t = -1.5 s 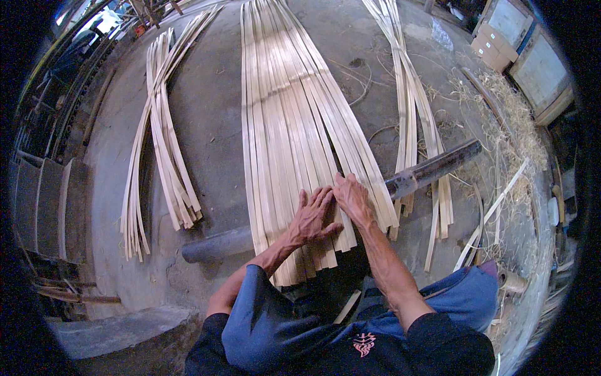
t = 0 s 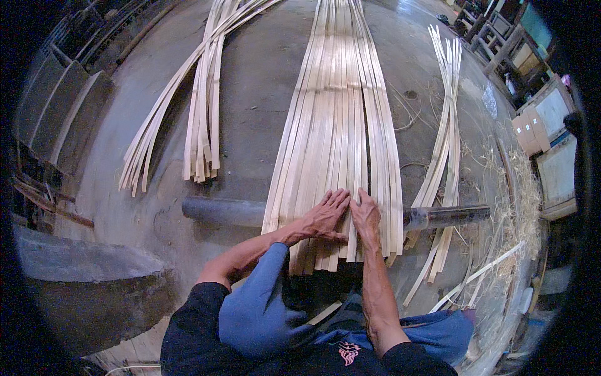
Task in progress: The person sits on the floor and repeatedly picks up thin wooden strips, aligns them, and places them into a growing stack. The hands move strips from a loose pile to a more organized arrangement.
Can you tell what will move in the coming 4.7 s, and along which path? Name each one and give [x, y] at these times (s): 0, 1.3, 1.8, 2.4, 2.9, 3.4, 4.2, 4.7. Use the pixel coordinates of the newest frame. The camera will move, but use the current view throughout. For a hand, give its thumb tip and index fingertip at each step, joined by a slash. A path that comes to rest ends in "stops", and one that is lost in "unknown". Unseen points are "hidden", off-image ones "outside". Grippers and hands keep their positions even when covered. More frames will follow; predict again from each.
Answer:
left hand: [348, 240]/[347, 197] [338, 232]/[342, 198] [337, 225]/[343, 192] [337, 226]/[336, 186] [334, 224]/[343, 192] [338, 269]/[343, 218] [342, 273]/[348, 232] [346, 270]/[351, 233]
right hand: [352, 199]/[361, 190] [344, 201]/[351, 189] [346, 203]/[351, 199] [343, 205]/[352, 199] [344, 206]/[353, 191] [344, 209]/[354, 190] [361, 212]/[361, 202] [354, 256]/[360, 228]

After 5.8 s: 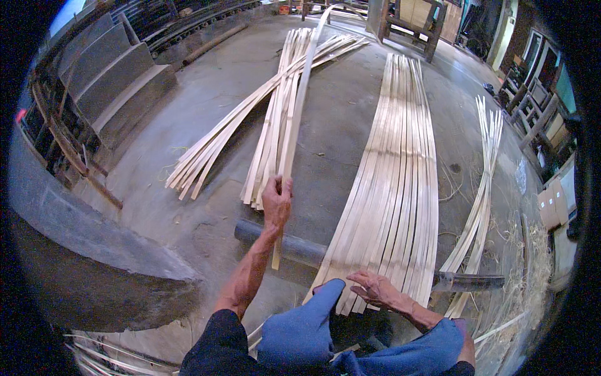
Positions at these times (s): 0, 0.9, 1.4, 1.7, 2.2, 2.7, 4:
thin pale wooden strip: [297, 118] [281, 105] [282, 122] [279, 105] [284, 121] [289, 142] [289, 142]
thin pale wooden strip: hidden hidden hidden hidden hidden [360, 169] [257, 105]
left hand: [290, 179]/[288, 183] [270, 146]/[272, 151] [270, 161]/[271, 165] [262, 144]/[261, 149] [274, 174]/[270, 176] [342, 229]/[336, 227] [224, 163]/[219, 163]
right hand: [352, 291]/[350, 279] [321, 289]/[314, 279] [336, 273]/[329, 264] [372, 239]/[365, 233] [366, 248]/[362, 242] [356, 223]/[354, 216] [328, 185]/[341, 168]

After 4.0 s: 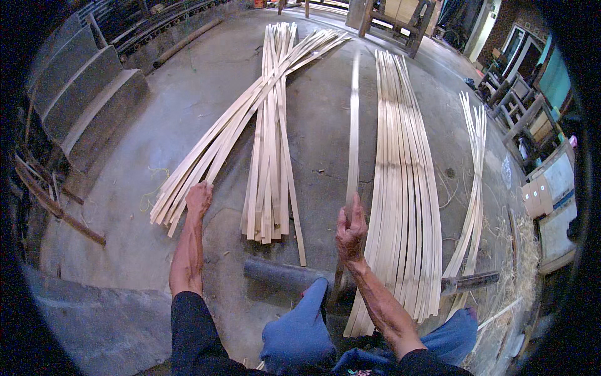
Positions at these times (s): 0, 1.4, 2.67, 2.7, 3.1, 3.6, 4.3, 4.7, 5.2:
thin pale wooden strip: [246, 118] [237, 138] stops
thin pale wooden strip: [354, 155] [371, 179] [335, 139] [327, 138] [292, 151] [293, 158] [291, 165] stops
thin pale wooden strip: hidden hidden hidden hidden hidden hidden hidden [386, 179] [362, 181]
thin pale wooden strip: hidden hidden hidden hidden hidden hidden hidden [389, 180] [363, 182]
left hand: [212, 187]/[206, 187] [337, 254]/[339, 253] [190, 192]/[188, 189] [192, 191]/[190, 188] [187, 175]/[185, 172] [198, 166]/[194, 161] [192, 171]/[184, 168] [351, 263]/[351, 255] [333, 255]/[329, 255]
right hand: [342, 215]/[355, 195] [342, 230]/[344, 216] [324, 201]/[335, 182] [318, 197]/[329, 179] [287, 201]/[298, 182] [291, 216]/[291, 212] [294, 211]/[296, 205] [373, 241]/[378, 227] [339, 232]/[338, 232]

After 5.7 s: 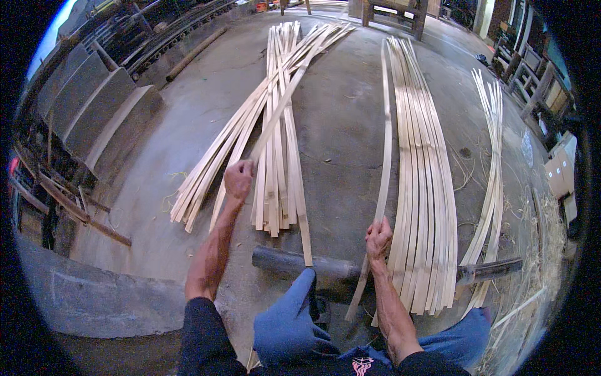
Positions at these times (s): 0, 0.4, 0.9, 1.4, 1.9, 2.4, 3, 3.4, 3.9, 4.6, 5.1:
thin pale wooden strip: [277, 113] [244, 134] [241, 141] [241, 138] [242, 143] [242, 143] [242, 143] [242, 143] [242, 143] hidden hidden
thin pale wooden strip: [387, 160] [366, 134] [305, 125] [289, 138] [285, 144] hidden hidden hidden hidden hidden hidden
thin pale wooden strip: hidden hidden hidden hidden hidden hidden [400, 171] [381, 157] [291, 113] [248, 128] [236, 130]
thin pale wooden strip: hidden hidden hidden hidden hidden hidden hidden hidden [405, 161] [402, 164] [390, 159]
left hand: [249, 162]/[251, 168] [223, 179]/[221, 184] [216, 190]/[216, 194] [224, 191]/[214, 186] [227, 178]/[208, 172] [263, 221]/[256, 230] [265, 221]/[255, 220] [361, 242]/[363, 243] [278, 165]/[283, 169] [232, 169]/[231, 170] [217, 172]/[212, 175]
right hand: [376, 220]/[372, 222] [363, 214]/[362, 204] [310, 169]/[305, 174] [287, 170]/[285, 173] [277, 190]/[284, 185] [305, 260]/[309, 246] [376, 226]/[383, 214] [365, 218]/[371, 206] [389, 234]/[398, 223] [395, 236]/[397, 224] [376, 225]/[388, 210]

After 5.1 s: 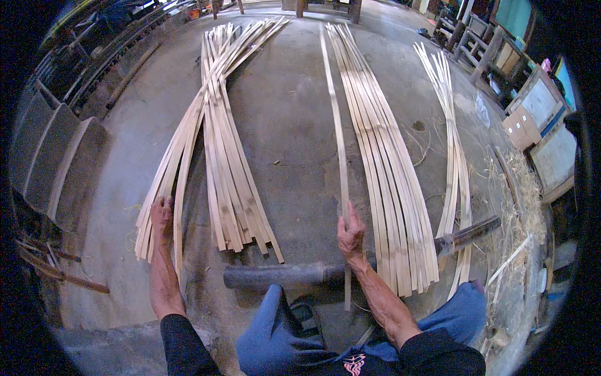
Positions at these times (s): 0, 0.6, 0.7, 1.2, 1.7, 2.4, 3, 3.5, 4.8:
thin pale wooden strip: [341, 150] [229, 161] [230, 159] [240, 171] stops
small bunch of wooden strips: hidden hidden hidden [375, 176] [341, 171] [337, 170] [342, 168] [343, 172] [339, 165]
thin pale wooden strip: hidden hidden hidden hidden [380, 168] [380, 168] [376, 167] [351, 174] [359, 168]
left hand: [169, 199]/[165, 203] [155, 217]/[144, 209] [156, 215]/[144, 208] [365, 255]/[364, 245] [340, 253]/[338, 246] [341, 244]/[330, 222] [351, 254]/[350, 232] [353, 256]/[353, 234] [352, 255]/[346, 231]
right hand: [341, 219]/[350, 202] [232, 195]/[233, 184] [230, 199]/[232, 183] [381, 215]/[388, 212] [339, 222]/[346, 213] [339, 209]/[343, 202] [377, 217]/[379, 204] [350, 224]/[356, 212] [350, 206]/[354, 200]

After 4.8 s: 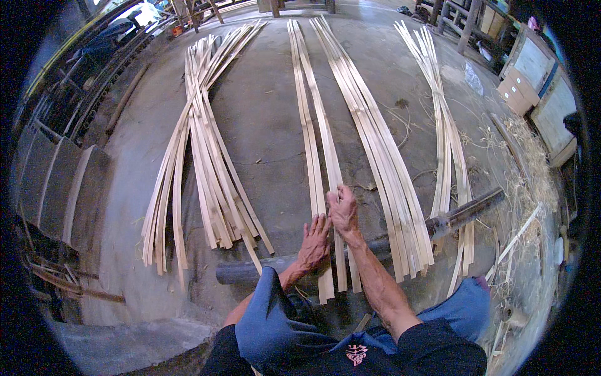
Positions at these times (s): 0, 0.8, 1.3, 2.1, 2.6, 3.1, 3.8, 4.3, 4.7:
small bunch of wooden strips: [315, 155] [314, 153] [313, 152] [314, 152] [315, 158] [316, 169] [319, 190] [314, 172] [312, 165]
thin pale wooden strip: [333, 155] [330, 148] [331, 152] [331, 151] [329, 158] [329, 170] [332, 192] [332, 166] [326, 162]
left hand: [339, 244]/[331, 219] [340, 248]/[332, 222] [343, 257]/[337, 226] [343, 257]/[335, 223] [338, 250]/[331, 223] [336, 250]/[329, 223] [342, 283]/[329, 244] [346, 277]/[339, 245] [347, 273]/[340, 242]
right hand: [330, 194]/[335, 188] [336, 194]/[334, 188] [339, 192]/[336, 194] [341, 204]/[345, 193] [336, 211]/[339, 202] [332, 212]/[330, 205] [330, 208]/[329, 207] [339, 200]/[344, 187] [330, 213]/[334, 200]

